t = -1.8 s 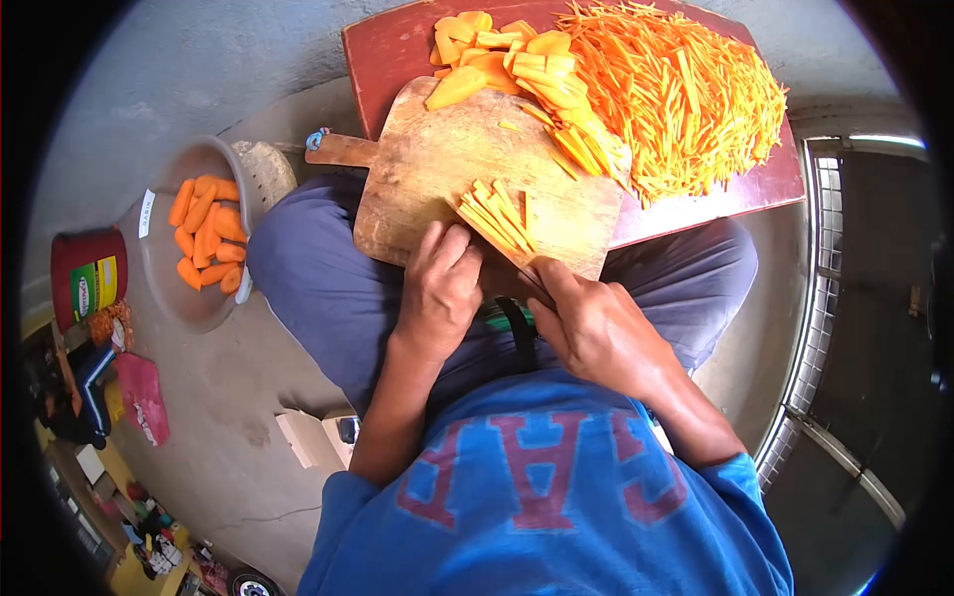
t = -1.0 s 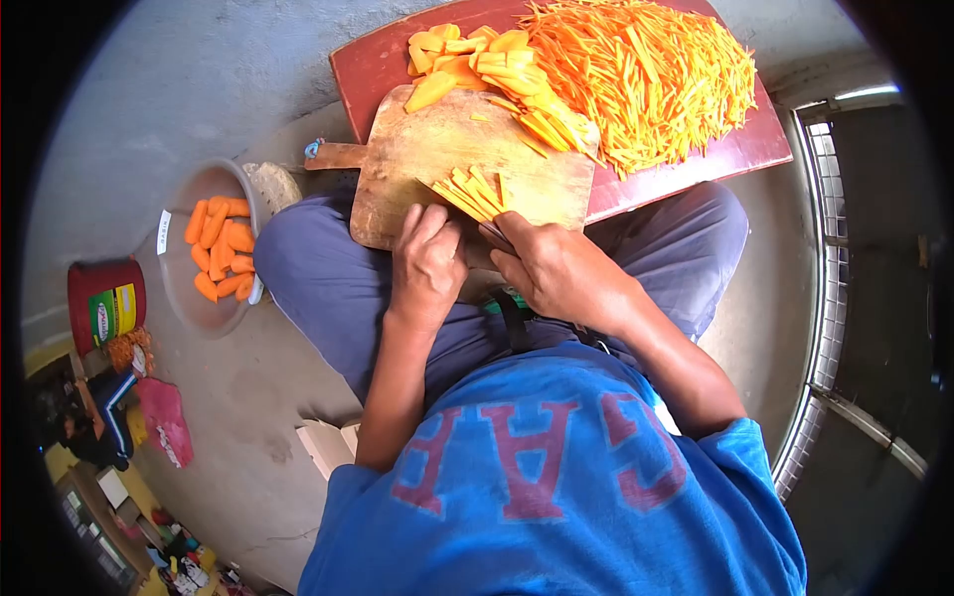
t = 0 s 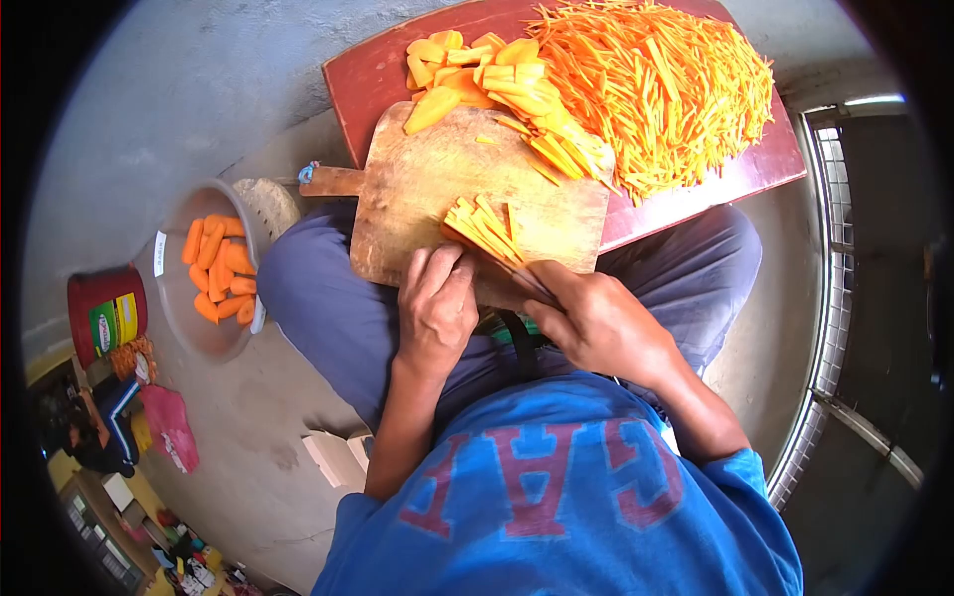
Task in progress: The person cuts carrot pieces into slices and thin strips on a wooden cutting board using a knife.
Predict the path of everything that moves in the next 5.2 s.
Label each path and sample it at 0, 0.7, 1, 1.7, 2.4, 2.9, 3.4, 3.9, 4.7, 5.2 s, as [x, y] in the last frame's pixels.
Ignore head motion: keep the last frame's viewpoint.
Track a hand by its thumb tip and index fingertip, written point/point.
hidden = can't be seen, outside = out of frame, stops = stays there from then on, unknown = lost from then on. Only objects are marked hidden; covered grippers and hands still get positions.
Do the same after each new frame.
kitchen knife: [504, 264] [469, 251] [491, 268] [490, 269] [501, 263] [506, 262] [580, 200] [549, 244] [570, 230] [570, 234]
bunch of carrot strips: [481, 235] [477, 233] [480, 236] [479, 237] [481, 231] [492, 226] [557, 165] stops
stack of carrot slices: [505, 79] [505, 79] [505, 79] [505, 79] [505, 79] [505, 79] [505, 79] [517, 78] [473, 142] [465, 211]
left hand: [464, 272]/[473, 255] [463, 268]/[470, 250] [460, 266]/[467, 249] [458, 265]/[465, 245] [465, 260]/[467, 243] [426, 235]/[424, 222] [487, 173]/[478, 157] [519, 113]/[538, 80] [466, 135]/[458, 113] [455, 209]/[441, 176]
right hand: [533, 310]/[535, 284] [501, 309]/[507, 281] [522, 330]/[534, 306] [528, 326]/[530, 298] [531, 314]/[531, 283] [539, 312]/[534, 283] [606, 253]/[606, 227] [578, 298]/[579, 271] [597, 282]/[598, 261] [594, 287]/[598, 271]

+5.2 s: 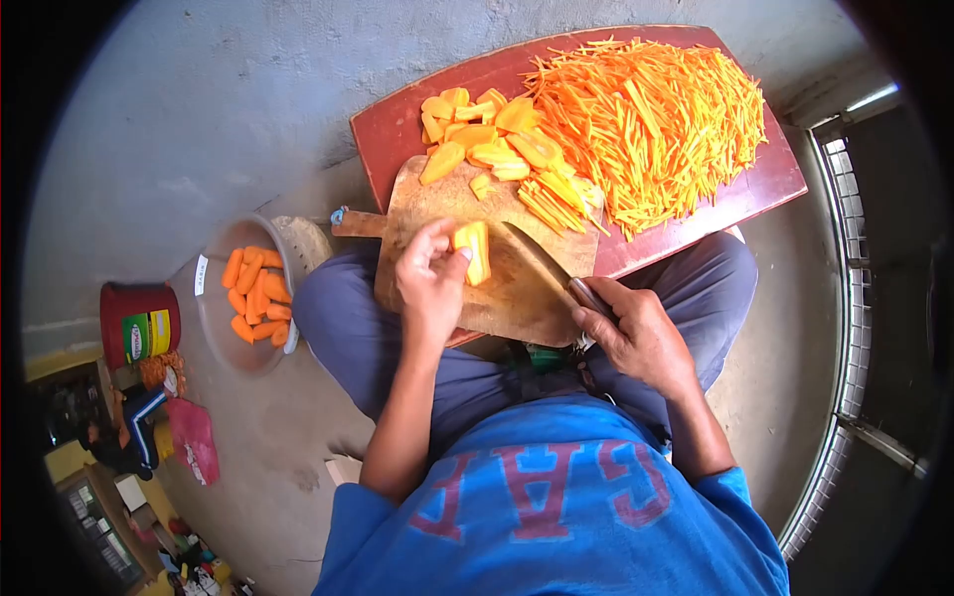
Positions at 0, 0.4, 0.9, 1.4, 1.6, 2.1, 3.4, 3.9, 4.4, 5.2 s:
kitchen knife: [555, 268] [503, 295] [513, 292] [511, 301] [494, 278] [501, 286] [499, 293] [492, 285] [495, 299] [495, 303]
stack of carrot slices: [473, 252] [475, 295] [482, 289] [478, 283] [482, 281] [484, 283] [483, 281] stops
left hand: [462, 250]/[450, 221] [478, 316]/[459, 270] [500, 317]/[474, 271] [496, 309]/[476, 265] [491, 311]/[476, 268] [477, 310]/[472, 266] [473, 305]/[472, 270] [471, 305]/[469, 271] [467, 308]/[470, 279] [480, 309]/[477, 284]
right hand: [576, 313]/[582, 300] [518, 332]/[535, 317] [536, 337]/[543, 310] [535, 357]/[536, 319] [518, 321]/[522, 301] [525, 331]/[538, 314] [521, 338]/[532, 320] [516, 332]/[527, 311] [518, 347]/[528, 323] [519, 347]/[519, 321]

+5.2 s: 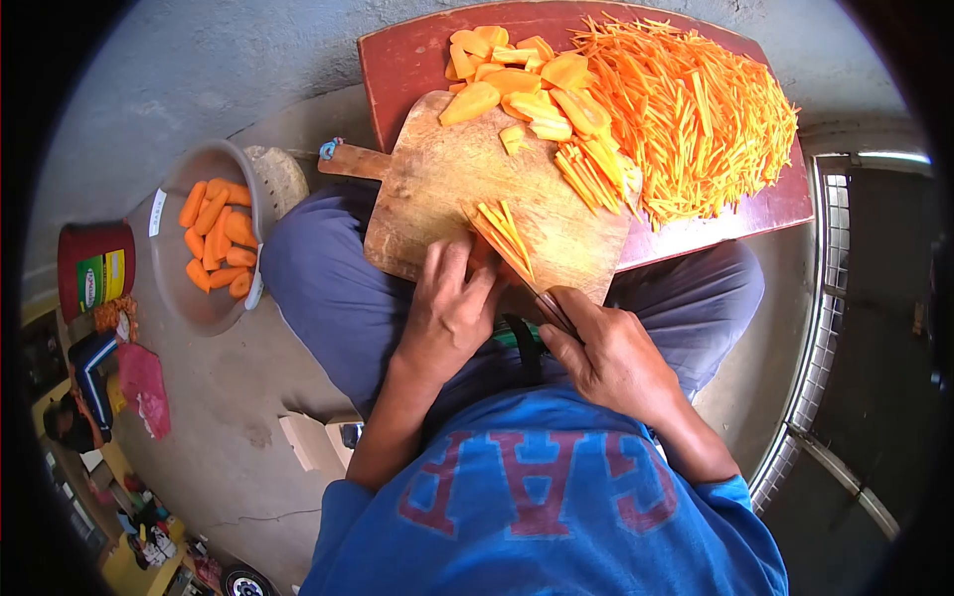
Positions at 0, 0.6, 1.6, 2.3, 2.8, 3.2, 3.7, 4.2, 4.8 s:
kitchen knife: [523, 280] [535, 286] [506, 258] [518, 280] [501, 258] [500, 262] [505, 267] [498, 269] [483, 257]
left hand: [494, 281]/[497, 252] [494, 275]/[496, 235] [476, 273]/[487, 242] [482, 271]/[487, 244] [471, 274]/[483, 252] [469, 276]/[478, 258] [469, 274]/[481, 264] [469, 281]/[480, 263] [479, 283]/[487, 270]
right hand: [546, 336]/[548, 306] [557, 346]/[564, 319] [529, 315]/[547, 296] [547, 347]/[552, 314] [523, 317]/[533, 288] [532, 322]/[538, 298] [534, 322]/[540, 296] [524, 328]/[534, 302] [510, 315]/[530, 298]

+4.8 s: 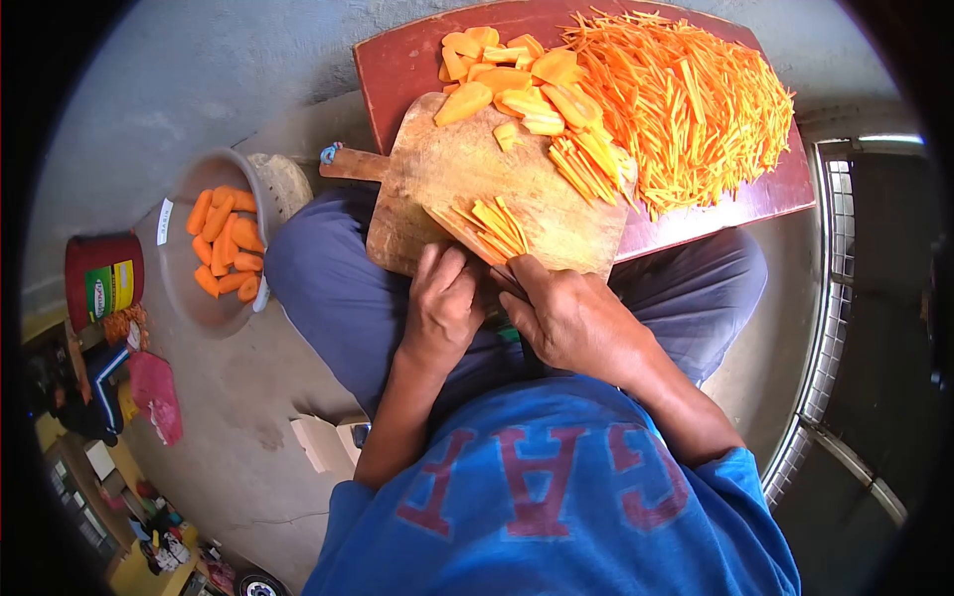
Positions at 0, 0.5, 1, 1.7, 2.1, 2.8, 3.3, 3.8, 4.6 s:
kitchen knife: [480, 250] [513, 284] [492, 263] [485, 263] [482, 262] [504, 285] [512, 295] [500, 285] [510, 265]
left hand: [478, 277]/[485, 264] [471, 280]/[484, 256] [473, 279]/[483, 261] [472, 283]/[481, 267] [471, 287]/[480, 271] [464, 280]/[478, 260] [466, 277]/[477, 260] [463, 282]/[470, 268] [469, 259]/[473, 245]
right hand: [507, 306]/[527, 289] [544, 348]/[555, 324] [521, 323]/[534, 299] [516, 324]/[528, 301] [509, 312]/[525, 293] [533, 346]/[545, 323] [547, 347]/[550, 317] [535, 340]/[545, 315] [543, 321]/[551, 294]

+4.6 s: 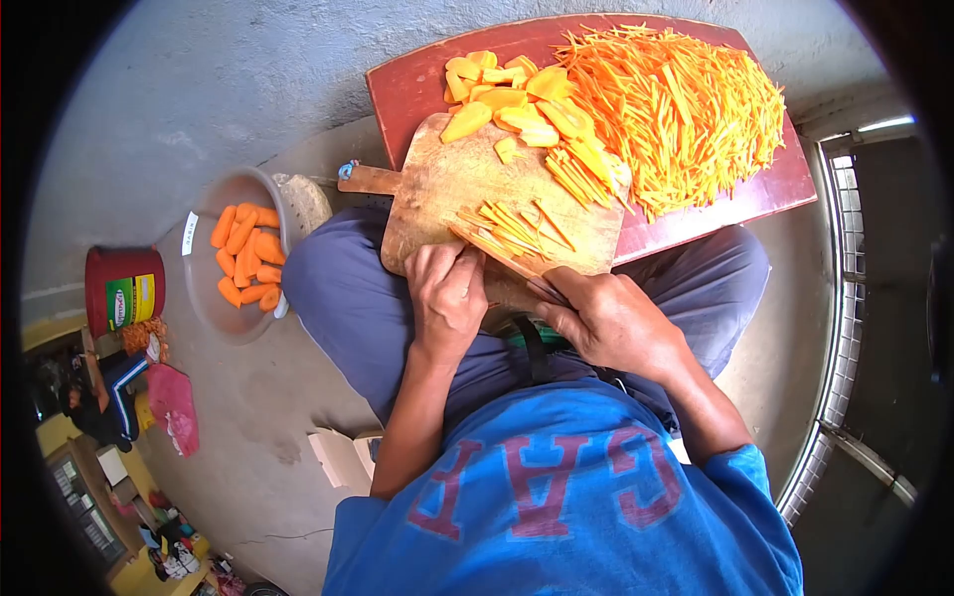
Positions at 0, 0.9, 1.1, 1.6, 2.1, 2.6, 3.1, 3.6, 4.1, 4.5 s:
kitchen knife: [510, 264] [543, 236] [533, 253] [566, 206] [557, 218] [565, 233] [560, 245] [558, 256] [533, 258] [533, 258]
stack of carrot slices: [504, 234] [496, 235] [509, 233] [577, 180] [580, 168] stops
stack of carrot slices: [565, 119] [565, 119] [565, 119] [565, 119] [565, 119] [571, 112] [528, 116] [486, 230] [495, 234] [497, 234]
left hand: [475, 263]/[478, 250] [480, 260]/[477, 243] [486, 254]/[478, 236] [460, 243]/[454, 234] [514, 120]/[517, 100] [558, 128]/[576, 104] [518, 132]/[528, 116] [497, 259]/[488, 236] [508, 263]/[500, 231] [514, 266]/[506, 228]
right hand: [542, 315]/[549, 290] [572, 279]/[576, 289] [559, 297]/[567, 278] [596, 239]/[595, 226] [594, 268]/[597, 249] [600, 280]/[582, 243] [597, 297]/[585, 253] [577, 305]/[577, 255] [567, 331]/[565, 270] [565, 337]/[566, 273]

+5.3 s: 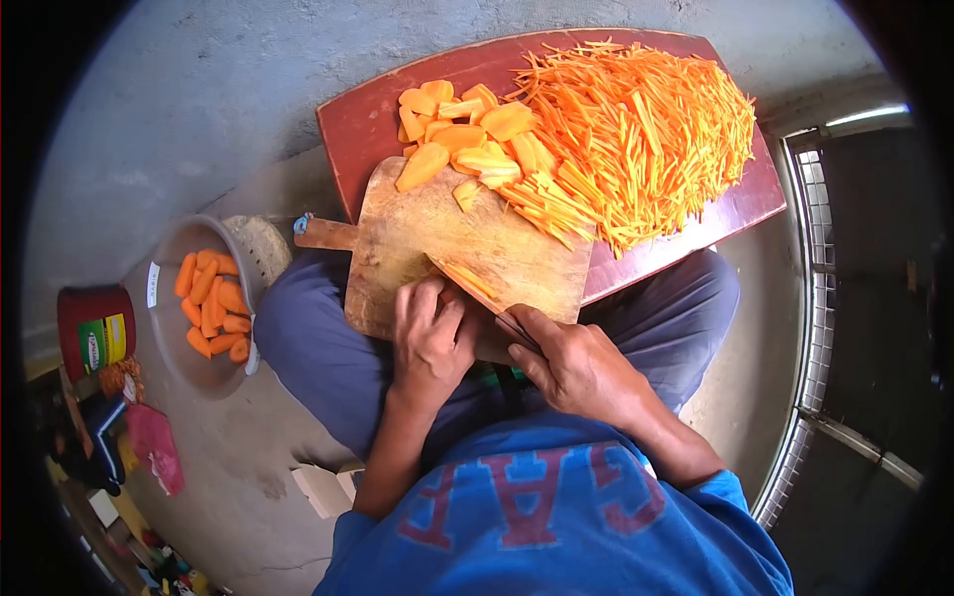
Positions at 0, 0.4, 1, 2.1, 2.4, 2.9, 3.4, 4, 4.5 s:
kitchen knife: [481, 299] [466, 296] [487, 320] [464, 308] [452, 301] [461, 312] [474, 327] [469, 325] [466, 323]
left hand: [465, 316]/[464, 295] [468, 319]/[466, 295] [466, 317]/[467, 296] [454, 321]/[464, 310] [454, 327]/[464, 314] [453, 327]/[461, 318] [445, 330]/[455, 319] [441, 332]/[455, 317] [440, 327]/[448, 314]
right hand: [517, 356]/[512, 319] [496, 351]/[491, 311] [524, 386]/[520, 346] [497, 368]/[499, 332] [486, 356]/[488, 324] [498, 370]/[499, 337] [508, 390]/[513, 356] [502, 382]/[501, 349] [503, 376]/[500, 344]

